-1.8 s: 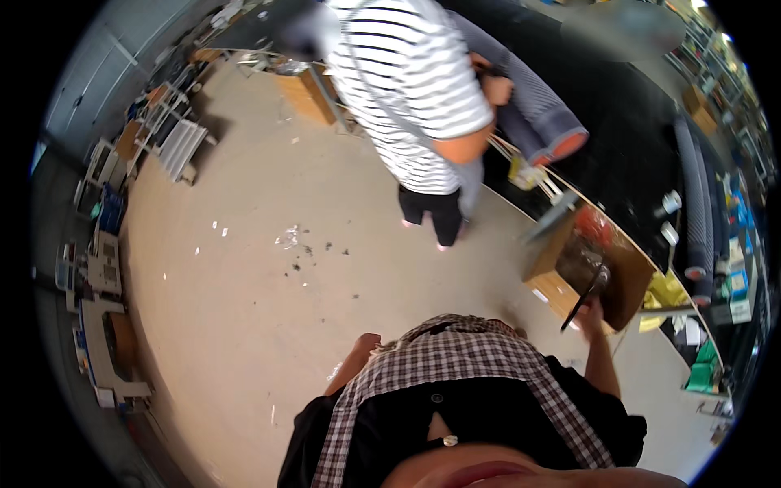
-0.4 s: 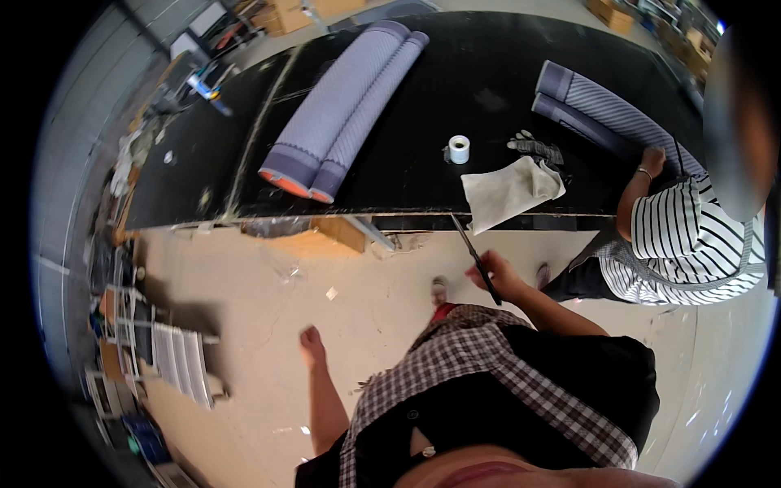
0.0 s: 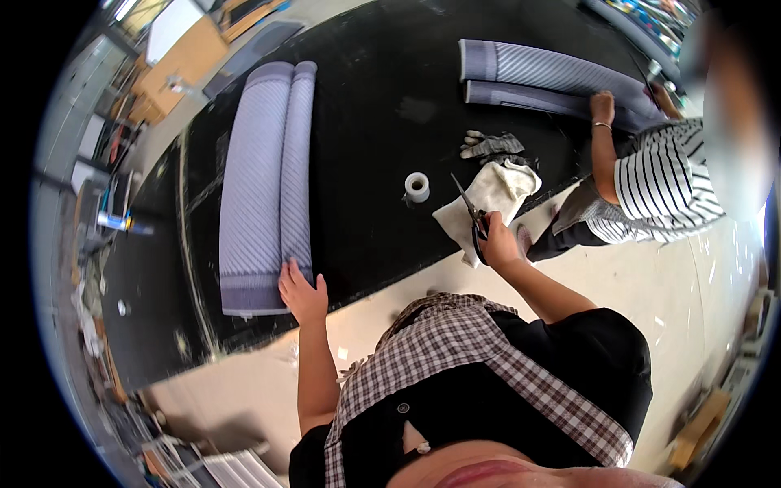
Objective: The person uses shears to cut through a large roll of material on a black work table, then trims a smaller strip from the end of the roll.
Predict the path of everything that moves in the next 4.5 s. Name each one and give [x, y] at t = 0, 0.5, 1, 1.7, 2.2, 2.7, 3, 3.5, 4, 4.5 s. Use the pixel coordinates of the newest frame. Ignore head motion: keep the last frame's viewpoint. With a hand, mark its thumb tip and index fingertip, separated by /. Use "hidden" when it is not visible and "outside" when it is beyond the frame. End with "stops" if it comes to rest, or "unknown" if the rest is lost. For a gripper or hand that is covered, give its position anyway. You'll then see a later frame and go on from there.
black-handled shears: [472, 215] [445, 185] [433, 254] [482, 294] [551, 275] [562, 304] [565, 297] [439, 245] [366, 235] [362, 228]
striped grey mat rolled from both ends: [266, 183] [226, 171] [215, 169] [214, 139] stops
striped grey mat roll with orange backing: hidden hidden [620, 3] [620, 3] [620, 3] [564, 35] [502, 35] [274, 199] [255, 214] [243, 237]
left hand: [313, 277]/[288, 261] [232, 263]/[219, 240] [226, 226]/[210, 207] [297, 151]/[295, 135] [490, 56]/[487, 69] [548, 3]/[575, 34] [475, 3]/[510, 20] [281, 258]/[263, 220] [279, 249]/[250, 210] [256, 265]/[236, 231]
right hand: [471, 229]/[484, 217] [443, 208]/[460, 194] [422, 260]/[445, 258] [465, 296]/[473, 296] [528, 283]/[536, 282] [540, 317]/[549, 317] [548, 312]/[558, 308] [436, 270]/[453, 254] [375, 255]/[391, 240] [377, 257]/[387, 229]

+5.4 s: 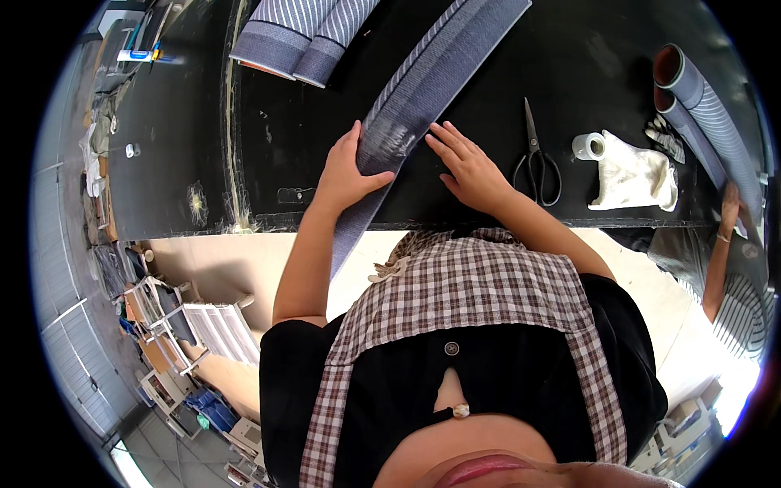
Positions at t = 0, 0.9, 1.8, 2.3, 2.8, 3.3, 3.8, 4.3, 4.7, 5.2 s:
black-handled shears: [535, 151] [535, 151] [535, 151] [535, 151] [541, 158] [547, 198] [466, 259] [465, 262] [449, 257] [445, 251]
striped grey mat roll with orange backing: [400, 126] [372, 130] [399, 155] [412, 164] [423, 173] [435, 168] [449, 202] [481, 230] [476, 223] [477, 217]
strip of clear plastic tape: [393, 134] [393, 134] [393, 134] [393, 134] [393, 134] [435, 169] [450, 188] [471, 193] stops
left hand: [385, 174]/[356, 121] [359, 167]/[337, 132] [402, 191]/[372, 151] [418, 185]/[395, 158] [419, 220]/[402, 185] [412, 181]/[404, 174] [428, 182]/[420, 179] [441, 186]/[433, 184] stops
right hand: [445, 175]/[429, 137] [439, 177]/[419, 142] [446, 195]/[429, 157] [444, 192]/[433, 152] [537, 189]/[549, 166] [525, 228]/[528, 215] [492, 255]/[450, 276] [480, 246]/[432, 265] [461, 246]/[420, 257] [452, 242]/[414, 248]

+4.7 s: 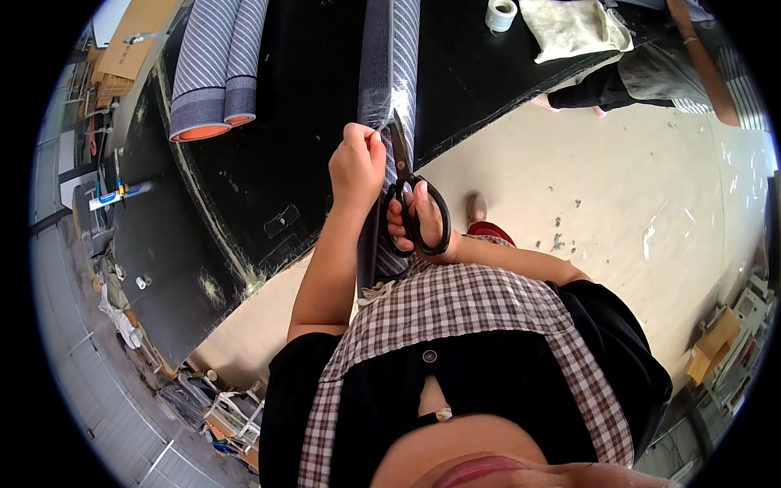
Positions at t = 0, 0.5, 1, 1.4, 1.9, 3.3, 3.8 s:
black-handled shears: [405, 181] [398, 177] [402, 175] [397, 177] [392, 171] [401, 189] [393, 178]
striped grey mat roll with orange backing: [388, 112] [386, 107] [408, 78] [405, 86] [391, 107] [376, 106] [384, 109]
strip of clear plastic tape: [387, 107] [386, 107] [400, 95] [397, 98] [389, 106] [381, 105] [387, 108]
left hand: [376, 132]/[368, 134] [373, 132]/[365, 134] [382, 125]/[368, 117] [370, 126]/[367, 125] [366, 121]/[357, 128] [349, 122]/[342, 102] [365, 116]/[365, 112]
right hand: [425, 172]/[395, 211] [413, 173]/[384, 205] [408, 170]/[381, 204] [403, 169]/[378, 202] [406, 163]/[374, 200] [420, 185]/[392, 228] [413, 163]/[382, 211]

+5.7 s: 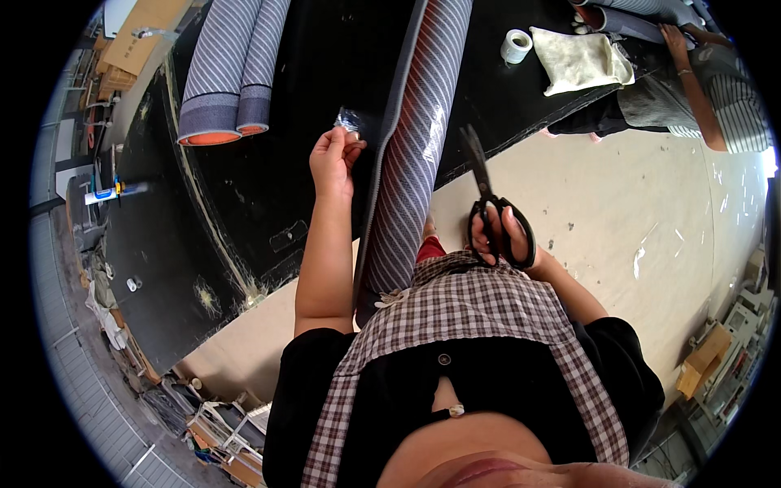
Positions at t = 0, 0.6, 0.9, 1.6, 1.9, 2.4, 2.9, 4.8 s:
black-handled shears: [487, 199] [503, 133] [492, 106] [505, 41] [516, 18] [527, 45] [453, 122] [516, 134]
striped grey mat roll with orange backing: [412, 137] [412, 137] [412, 137] [420, 58] [354, 51] [352, 72] [364, 166] [395, 138]
strip of clear plastic tape: [354, 123] [120, 264] [213, 302] hidden hidden hidden hidden hidden
left hand: [333, 126]/[341, 129] [47, 296]/[44, 280] [257, 327]/[254, 331] [369, 160]/[355, 100] [343, 115]/[299, 80] [310, 117]/[303, 109] [281, 158]/[266, 151] outside
right hand: [509, 199]/[477, 230] [487, 136]/[502, 142] [475, 112]/[489, 121] [520, 54]/[527, 39] [517, 34]/[533, 26] [522, 64]/[534, 51] [474, 128]/[471, 105] [503, 151]/[508, 150]

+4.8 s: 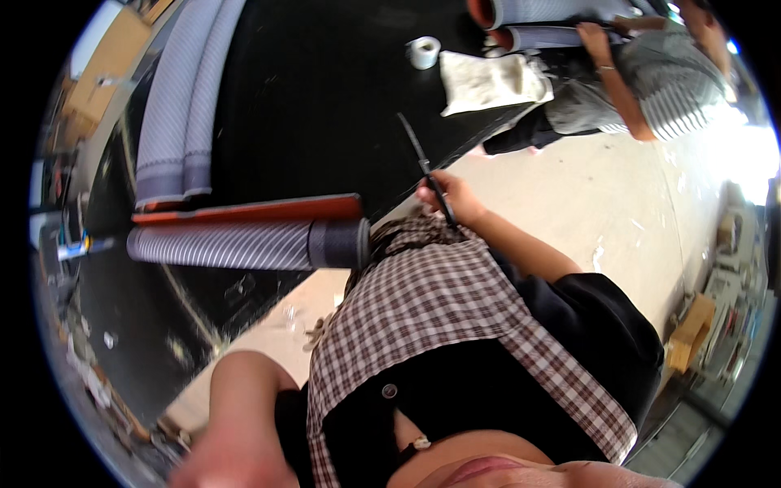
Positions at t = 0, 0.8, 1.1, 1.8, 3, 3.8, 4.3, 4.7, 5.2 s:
black-handled shears: [428, 173] [419, 193] stops
striped grey mat roll with orange backing: [250, 237] [259, 231] [257, 232] [258, 227] [266, 222] stops
left hand: outside [355, 196]/[345, 195] [357, 200]/[350, 198] [359, 207]/[343, 194] [361, 194]/[343, 175] [365, 195]/[343, 177] stops
right hand: [415, 193]/[423, 189] [418, 221]/[434, 181] [420, 221]/[434, 183] [427, 219]/[438, 177] [426, 207]/[440, 173] [426, 209]/[446, 180] [426, 209]/[443, 176] [425, 209]/[444, 178] [424, 212]/[445, 184]

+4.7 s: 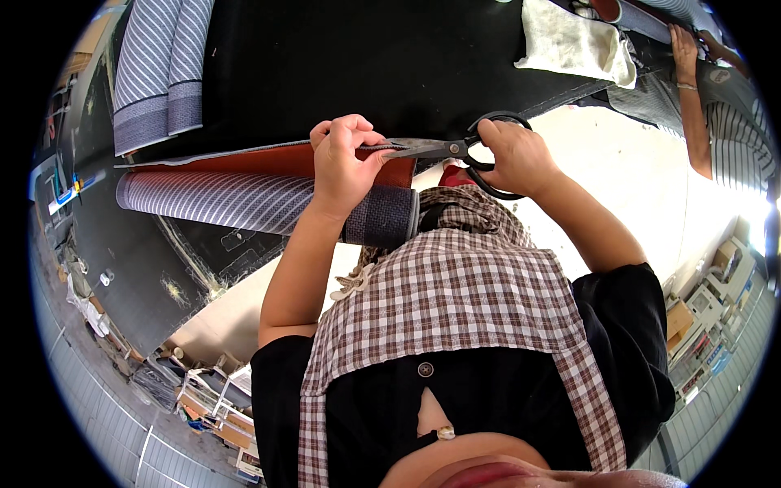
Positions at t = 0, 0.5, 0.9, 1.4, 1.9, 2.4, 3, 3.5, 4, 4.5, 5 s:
black-handled shears: [458, 149] [456, 152] [458, 153] [457, 153] [454, 152] [454, 155] [481, 159] [469, 163] [466, 162] [463, 160] [454, 167]
striped grey mat roll with orange backing: [264, 195] [263, 194] [263, 194] [265, 195] [268, 199] [266, 204] [264, 207] [251, 222] [246, 221] [244, 223] [239, 224]
left hand: [390, 145]/[367, 128] [387, 148]/[366, 129] [391, 151]/[368, 132] [391, 152]/[375, 138] [391, 155]/[376, 146] [390, 152]/[367, 130] [393, 148]/[388, 137] [386, 152]/[385, 151] [378, 148]/[373, 149] [360, 139]/[356, 146] [410, 177]/[394, 128]
right hand: [460, 173]/[489, 140] [458, 176]/[488, 146] [459, 178]/[489, 152] [459, 177]/[485, 144] [460, 175]/[487, 141] [456, 182]/[486, 159] [471, 177]/[489, 171] [465, 186]/[481, 174] [462, 185]/[476, 172] [460, 184]/[474, 170] [457, 195]/[467, 173]

